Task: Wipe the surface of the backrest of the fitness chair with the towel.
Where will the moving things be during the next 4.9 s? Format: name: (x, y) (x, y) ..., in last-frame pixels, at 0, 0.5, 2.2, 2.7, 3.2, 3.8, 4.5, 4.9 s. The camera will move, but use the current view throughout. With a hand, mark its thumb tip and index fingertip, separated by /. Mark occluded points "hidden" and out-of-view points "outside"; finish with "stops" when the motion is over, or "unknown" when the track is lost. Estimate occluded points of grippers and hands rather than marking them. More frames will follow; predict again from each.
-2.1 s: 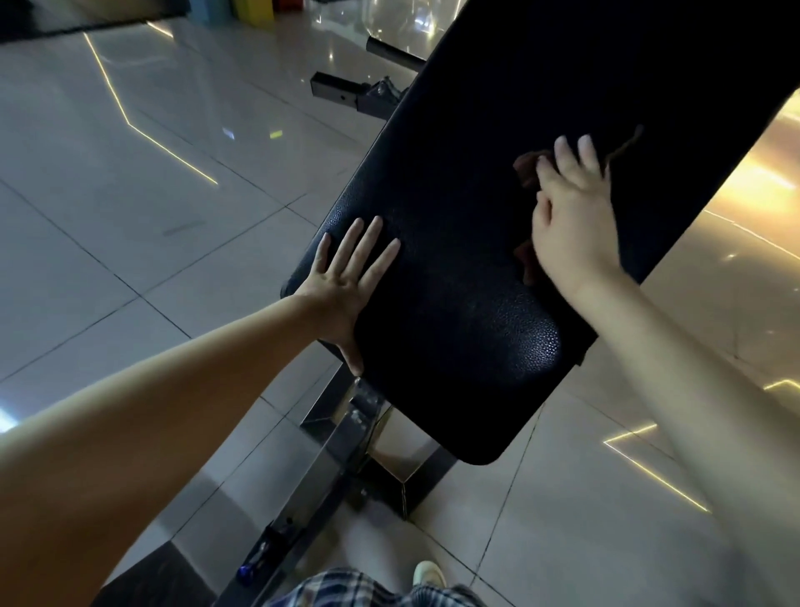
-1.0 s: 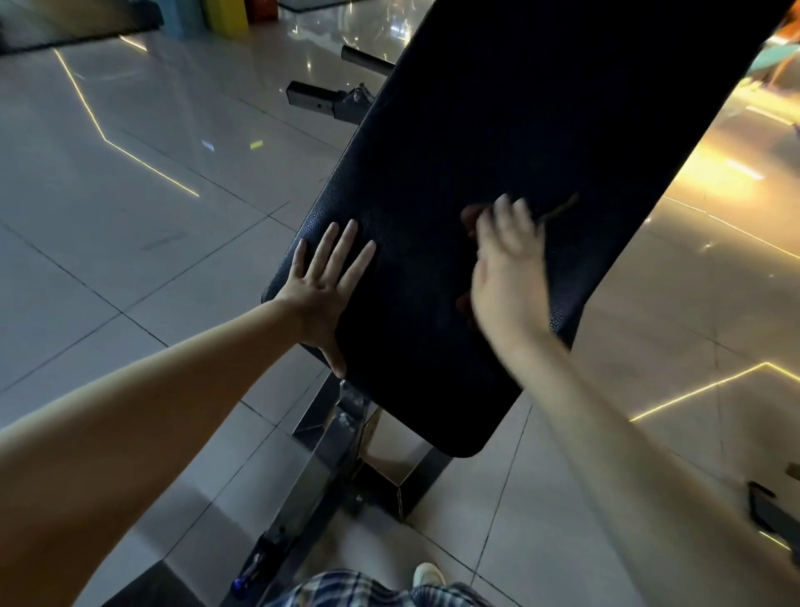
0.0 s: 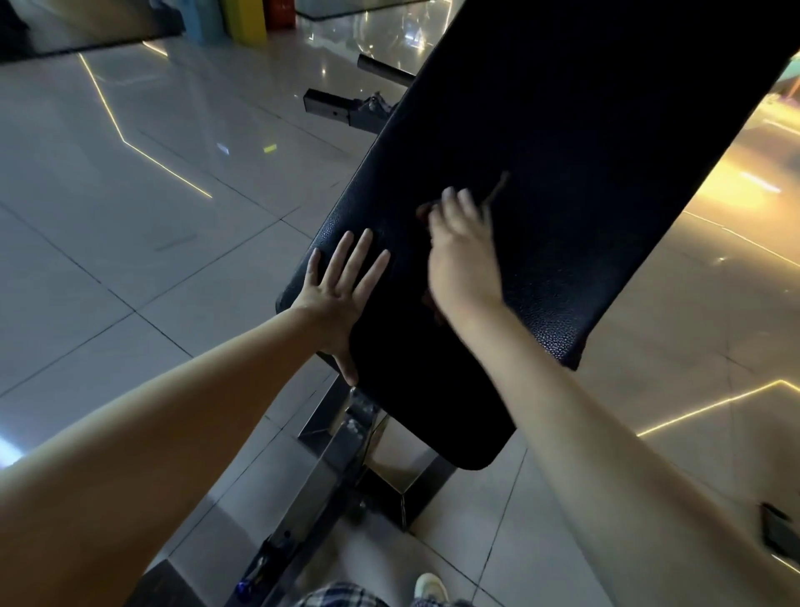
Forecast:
dark red towel: (448, 248) (575, 199) outside (757, 48) (692, 80) (494, 293) outside outside
left hand: (364, 383)/(379, 242) (366, 383)/(378, 242) (763, 54)/outside (678, 83)/(728, 2) (491, 212)/(547, 95) (443, 273)/(501, 139) (695, 105)/(710, 42) (789, 6)/outside
right hand: (450, 229)/(442, 191) (578, 196)/(564, 161) outside unknown

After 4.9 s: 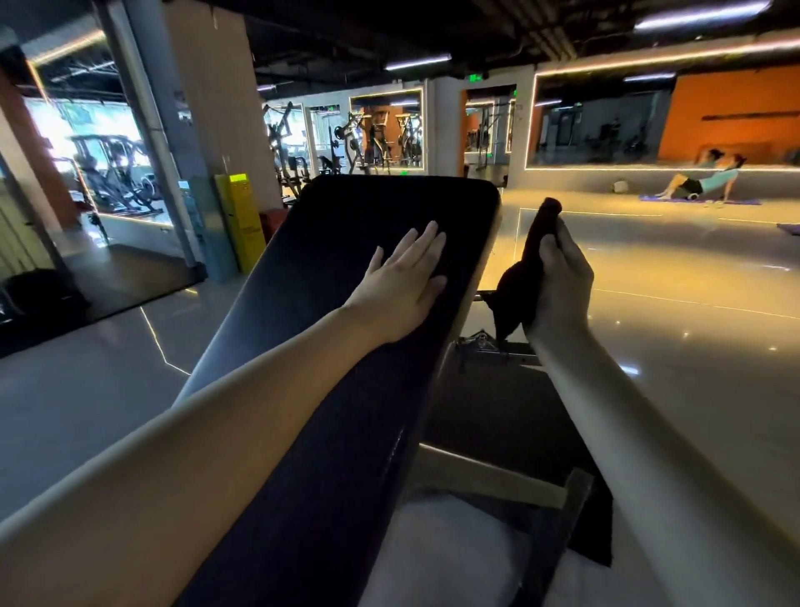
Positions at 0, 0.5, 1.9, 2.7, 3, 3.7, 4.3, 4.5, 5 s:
dark red towel: (525, 275) (481, 280) (437, 408) (456, 355) (422, 478) (434, 419) (452, 364) (427, 420) (468, 380)
right hand: (543, 243)/(549, 219) (480, 260)/(497, 232) (438, 376)/(454, 332) (458, 324)/(470, 288) (420, 431)/(432, 385) (437, 386)/(454, 346) (457, 332)/(468, 299) (434, 389)/(450, 355) (476, 348)/(486, 312)

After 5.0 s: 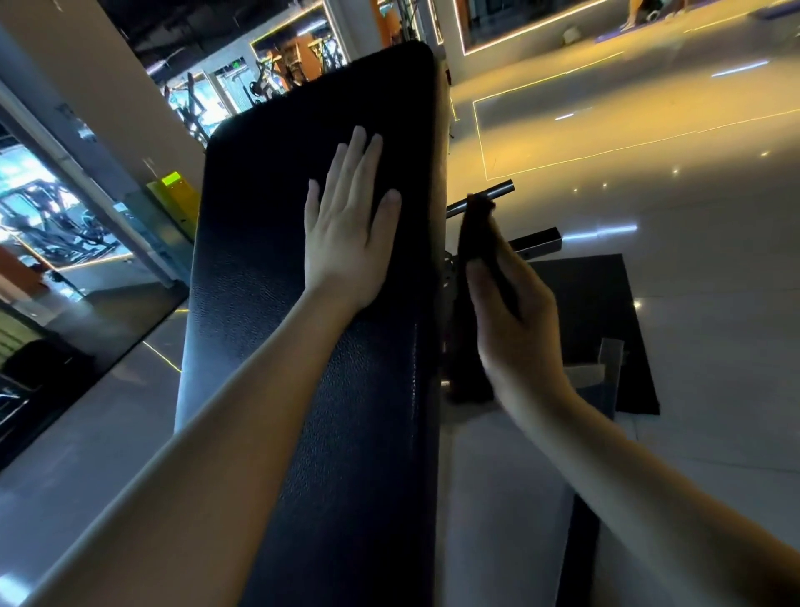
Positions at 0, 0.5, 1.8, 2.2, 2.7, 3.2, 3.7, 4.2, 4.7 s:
dark red towel: (472, 303) (445, 450) (490, 473) (447, 355) (481, 503) (438, 420) (495, 432) (435, 579) (504, 507)
left hand: (389, 188)/(372, 134) (393, 188)/(376, 130) (382, 342)/(353, 280) (383, 339)/(355, 277) (382, 340)/(354, 277) (378, 339)/(352, 278) (381, 404)/(355, 337) (373, 465)/(351, 401) (373, 514)/(350, 446)
right hand: (469, 261)/(468, 213) (427, 415)/(428, 351) (473, 412)/(446, 390) (433, 335)/(431, 285) (473, 445)/(447, 413) (429, 396)/(436, 338) (501, 382)/(480, 341) (428, 552)/(428, 470) (508, 455)/(511, 409)

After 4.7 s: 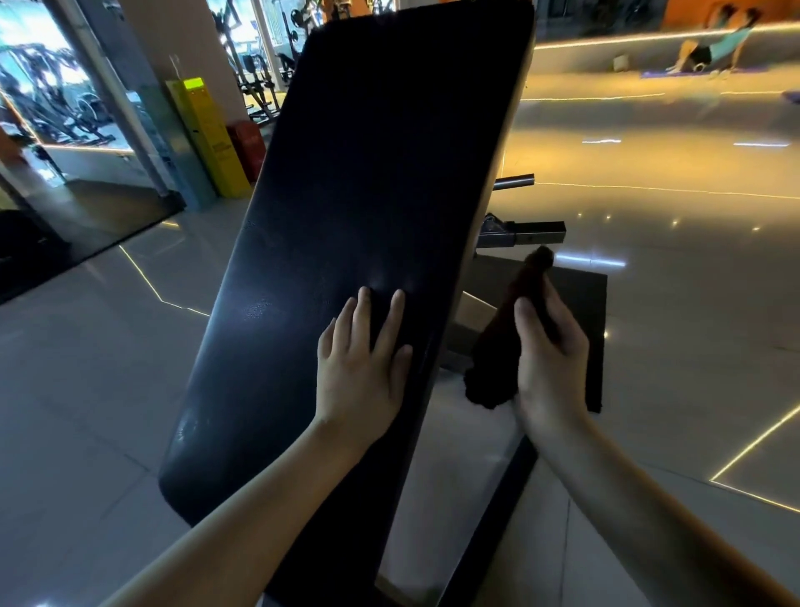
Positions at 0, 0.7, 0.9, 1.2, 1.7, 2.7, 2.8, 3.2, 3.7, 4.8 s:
dark red towel: (508, 335) (419, 556) (461, 451) (408, 482) (424, 532) (508, 277) (522, 224) (560, 86) (506, 65) (512, 132)
left hand: (400, 343)/(389, 299) (394, 383)/(385, 330) (387, 403)/(384, 347) (368, 458)/(369, 397) (370, 461)/(371, 401) (440, 237)/(435, 180) (448, 209)/(445, 149) (485, 115)/(485, 59) (480, 105)/(479, 58) (478, 106)/(476, 62)
right hand: (520, 302)/(532, 269) (406, 511)/(407, 461) (476, 419)/(474, 382) (400, 465)/(418, 413) (426, 496)/(431, 455) (515, 244)/(512, 198) (533, 188)/(523, 148) (572, 41)/(574, 1) (497, 56)/(503, 13) (511, 85)/(527, 60)

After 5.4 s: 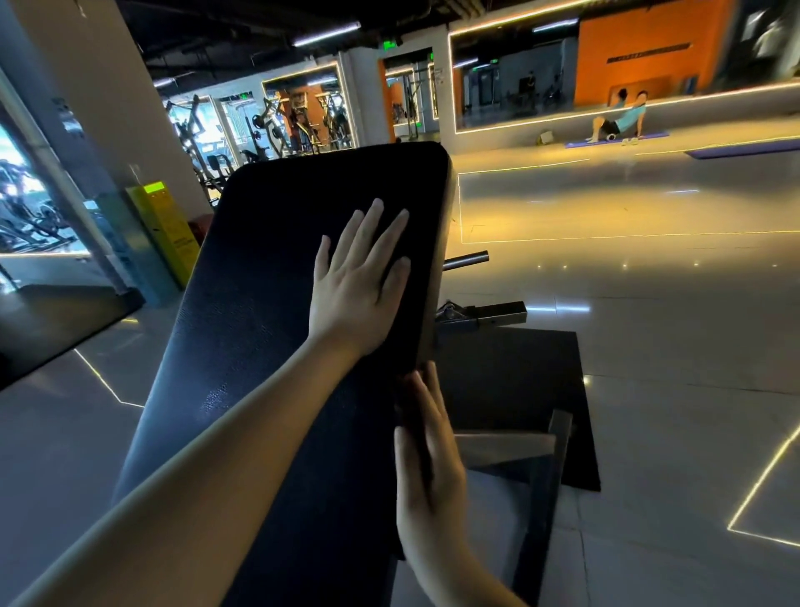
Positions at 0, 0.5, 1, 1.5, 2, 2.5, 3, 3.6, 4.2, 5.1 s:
dark red towel: (412, 457) (446, 230) (399, 545) (435, 283) outside (418, 418) outside outside outside outside
left hand: (402, 256)/(399, 208) (400, 255)/(398, 209) (404, 255)/(400, 206) (373, 408)/(362, 336) (372, 436)/(356, 362) (345, 560)/(336, 457) outside/(325, 546) outside outside outside
right hand: (397, 427)/(410, 370) (439, 195)/(447, 168) (389, 504)/(404, 445) (428, 240)/(438, 207) (371, 577)/(390, 514) (404, 395)/(421, 351) (367, 599)/(394, 523) outside outside outside

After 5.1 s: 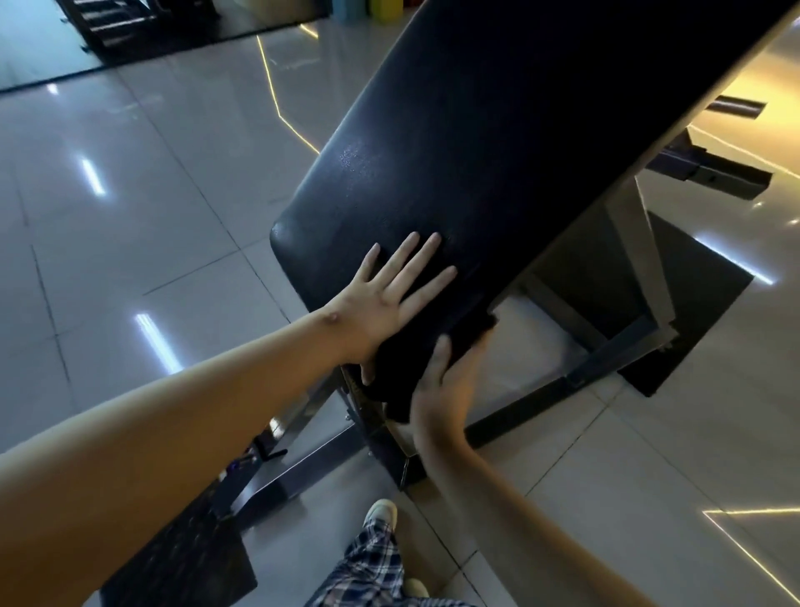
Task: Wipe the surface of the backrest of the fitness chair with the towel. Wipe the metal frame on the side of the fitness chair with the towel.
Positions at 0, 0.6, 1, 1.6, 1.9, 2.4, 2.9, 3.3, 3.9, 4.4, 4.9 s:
dark red towel: (440, 360) (669, 214) outside outside outside outside outside outside outside outside outside
left hand: (379, 383)/(446, 259) (650, 130)/(658, 37) outside outside outside outside outside outside outside outside outside
right hand: (444, 333)/(485, 313) (709, 159)/(766, 125) outside outside outside outside outside outside outside outside outside

